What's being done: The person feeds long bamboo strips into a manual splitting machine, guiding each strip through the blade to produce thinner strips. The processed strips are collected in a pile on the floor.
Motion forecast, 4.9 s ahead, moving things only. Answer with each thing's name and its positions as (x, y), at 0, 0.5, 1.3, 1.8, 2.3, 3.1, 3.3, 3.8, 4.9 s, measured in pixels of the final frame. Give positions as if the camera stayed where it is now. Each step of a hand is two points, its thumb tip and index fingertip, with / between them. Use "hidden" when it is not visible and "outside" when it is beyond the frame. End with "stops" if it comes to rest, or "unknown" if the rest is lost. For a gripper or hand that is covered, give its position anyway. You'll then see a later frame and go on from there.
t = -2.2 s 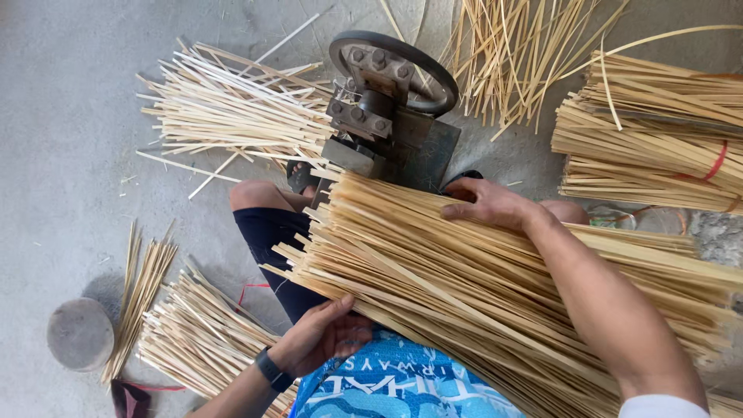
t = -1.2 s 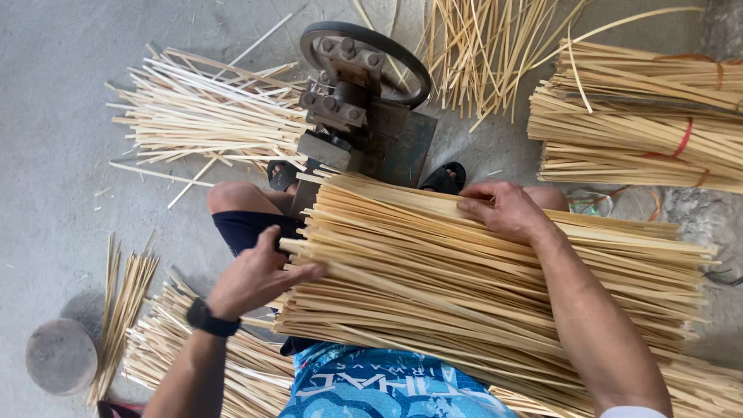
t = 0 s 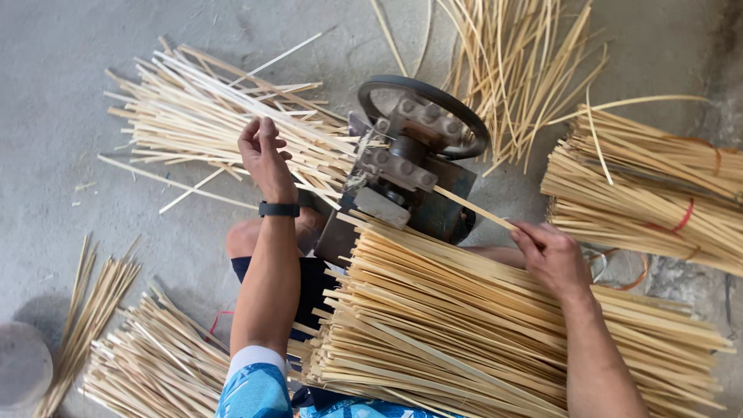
handful of pale split bamboo strips: (232, 116) (232, 116) (225, 107) (196, 80) (229, 65) stops
thin bamboo strip: hidden hidden hidden hidden hidden (317, 130) (313, 121) (226, 53) (549, 229)
left hand: (264, 122)/(262, 121) (256, 135)/(250, 173) (303, 147)/(297, 152) (268, 107)/(264, 111) (281, 134)/(285, 135) (274, 80)/(271, 97) (328, 119)/(329, 126) (230, 62)/(250, 64) (310, 117)/(314, 118)
right hand: (513, 234)/(514, 221) (500, 245)/(501, 237) (513, 259)/(516, 250) (507, 257)/(512, 251) (504, 261)/(509, 249) (509, 255)/(512, 248) (508, 252)/(510, 246) (504, 244)/(507, 242) (567, 242)/(574, 238)

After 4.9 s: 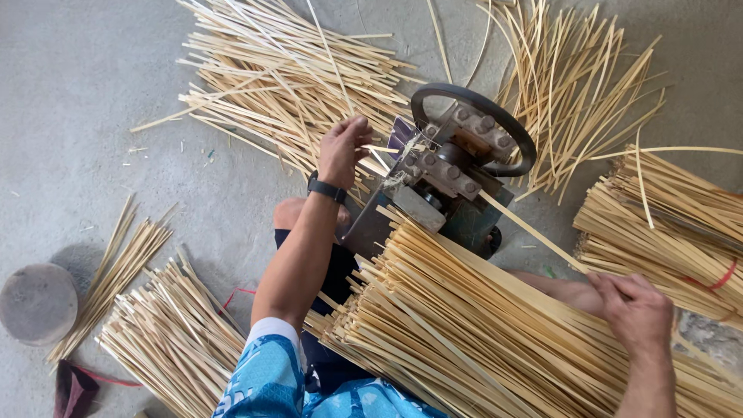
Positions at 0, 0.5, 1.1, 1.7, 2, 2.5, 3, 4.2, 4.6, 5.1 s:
thin bamboo strip: (575, 264) (493, 223) hidden hidden hidden hidden hidden hidden hidden hidden
thin bamboo strip: hidden hidden hidden (578, 320) (612, 295) (388, 145) (326, 77) (617, 291) (505, 231) hidden
left hand: (361, 120)/(363, 122) (355, 121)/(363, 115) (352, 105)/(361, 100) (348, 104)/(358, 98) (345, 108)/(354, 101) (365, 122)/(371, 111) (368, 117)/(373, 103) (377, 135)/(381, 136) (305, 115)/(274, 101) (332, 108)/(324, 102)
right hand: (591, 280)/(597, 277) (532, 254)/(533, 249) (517, 300)/(519, 289) (557, 313)/(555, 306) (578, 275)/(576, 272) (527, 244)/(528, 238) (525, 296)/(529, 284) (565, 270)/(570, 268) (513, 243)/(513, 236) (515, 306)/(515, 300)

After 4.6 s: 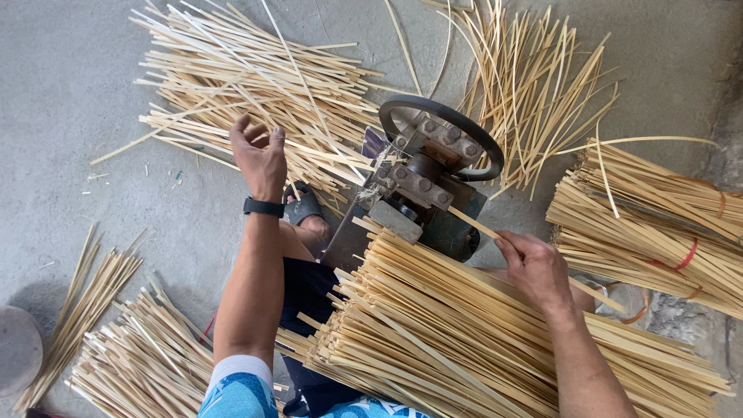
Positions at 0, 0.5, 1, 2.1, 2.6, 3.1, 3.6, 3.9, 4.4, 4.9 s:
thin bamboo strip: hidden (533, 305) (572, 280) (591, 279) (590, 272) (505, 233) hidden hidden hidden hidden
thin bamboo strip: hidden hidden hidden hidden hidden hidden hidden (539, 305) (597, 290) (353, 146)
left hand: (280, 127)/(246, 115) (307, 118)/(298, 112) (349, 152)/(352, 156) (301, 131)/(287, 131) (300, 129)/(289, 128) (295, 117)/(258, 120) (286, 118)/(256, 123) (285, 120)/(262, 122) (295, 118)/(287, 114) (337, 127)/(342, 114)
right hand: (496, 244)/(495, 237) (501, 306)/(502, 300) (552, 275)/(551, 269) (537, 252)/(539, 252) (534, 247)/(538, 246) (534, 255)/(536, 249) (506, 317)/(511, 300) (522, 315)/(520, 296) (570, 273)/(568, 269) (511, 249)/(509, 246)

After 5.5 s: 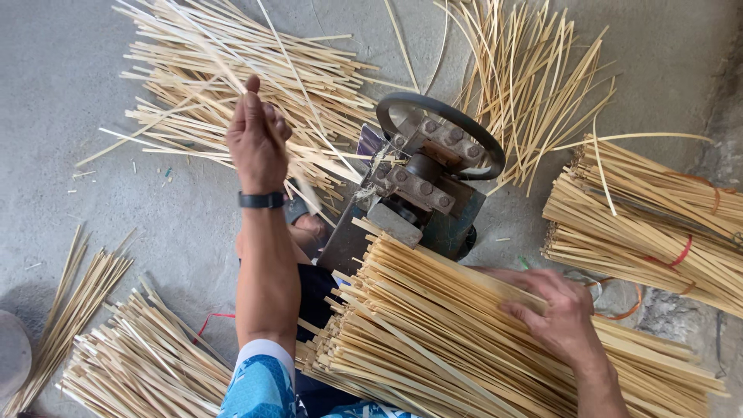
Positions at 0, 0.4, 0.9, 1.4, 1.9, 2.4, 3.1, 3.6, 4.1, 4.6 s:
thin bamboo strip: (244, 93) (614, 227) (518, 140) (518, 66) (194, 77) hidden hidden hidden hidden hidden
thin bamboo strip: hidden hidden hidden hidden hidden (538, 311) (535, 255) (297, 106) (274, 59) (511, 246)
left hand: (246, 92)/(255, 71) (413, 258)/(414, 270) (322, 210)/(334, 223) (293, 155)/(314, 175) (246, 124)/(256, 117) (319, 125)/(322, 126) (327, 120)/(329, 115) (325, 120)/(332, 112) (275, 44)/(274, 42) (469, 244)/(491, 236)
right hand: (504, 301)/(514, 278) (479, 225)/(487, 203) (660, 175)/(625, 199) (659, 189)/(606, 176) (499, 301)/(500, 279) (514, 301)/(514, 292) (497, 241)/(497, 232) (494, 285)/(495, 277) (515, 295)/(517, 277) (508, 252)/(523, 222)

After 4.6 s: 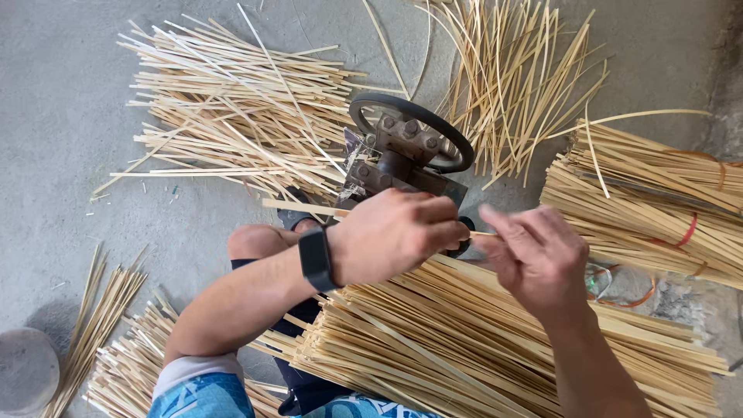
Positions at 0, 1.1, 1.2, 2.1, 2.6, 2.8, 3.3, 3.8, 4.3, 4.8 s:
thin bamboo strip: (470, 233) (257, 129) (257, 129) hidden hidden hidden hidden hidden hidden hidden
thin bamboo strip: hidden hidden (505, 270) (588, 275) (348, 161) (296, 131) (228, 116) (276, 121) (265, 108) (216, 110)
thin bamboo strip: hidden hidden hidden hidden hidden hidden (543, 288) (458, 216) (275, 107) (195, 118)
thin bamboo strip: hidden hidden hidden hidden hidden hidden hidden hidden (509, 272) (570, 278)
left hand: (442, 236)/(460, 227) (295, 148)/(296, 145) (296, 148)/(297, 145) (292, 153)/(295, 152) (324, 136)/(326, 132) (317, 128)/(329, 135) (235, 112)/(255, 110) (321, 140)/(323, 139) (298, 116)/(307, 124) (209, 108)/(231, 108)
right hand: (483, 243)/(497, 212) (483, 273)/(482, 267) (483, 278)/(482, 271) (546, 255)/(545, 251) (484, 232)/(484, 229) (484, 263)/(484, 255) (516, 282)/(513, 277) (476, 229)/(474, 222) (481, 276)/(478, 268) (537, 268)/(534, 259)

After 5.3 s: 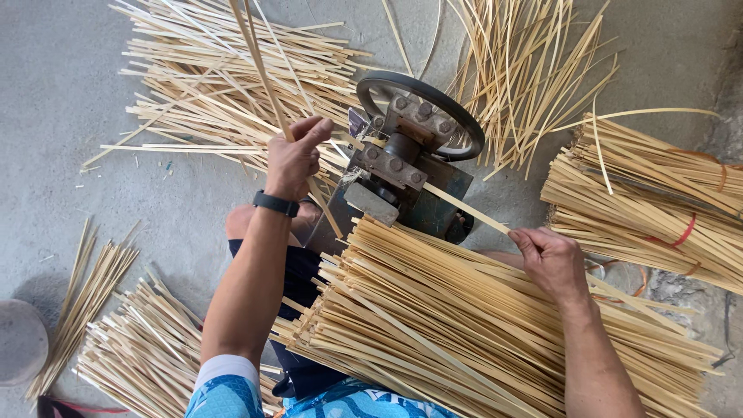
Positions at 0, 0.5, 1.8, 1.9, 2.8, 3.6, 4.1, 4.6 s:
thin bamboo strip: (279, 110) (275, 95) (288, 92) (289, 94) (247, 81) (270, 107) (263, 93) (287, 97)
thin bamboo strip: (274, 102) (279, 99) (305, 93) (304, 95) (269, 84) (286, 101) (265, 91) (293, 88)
thin bamboo strip: (464, 207) (294, 96) (276, 88) (276, 90) (229, 83) (264, 99) (261, 88) (281, 84)
thin bamboo strip: hidden hidden (512, 232) (511, 229) (517, 213) (347, 143) (266, 101) (288, 98)
thin bamboo strip: hidden hidden hidden hidden hidden hidden (550, 264) (466, 206)
left hand: (324, 123)/(323, 125) (312, 97)/(323, 104) (328, 111)/(334, 114) (326, 107)/(333, 114) (297, 118)/(299, 121) (307, 113)/(312, 122) (282, 107)/(285, 95) (329, 123)/(326, 125)
right hand: (514, 238)/(514, 237) (483, 262)/(482, 254) (488, 224)/(486, 213) (491, 225)/(488, 214) (505, 218)/(504, 211) (484, 259)/(484, 249) (527, 256)/(524, 253) (477, 219)/(475, 213)

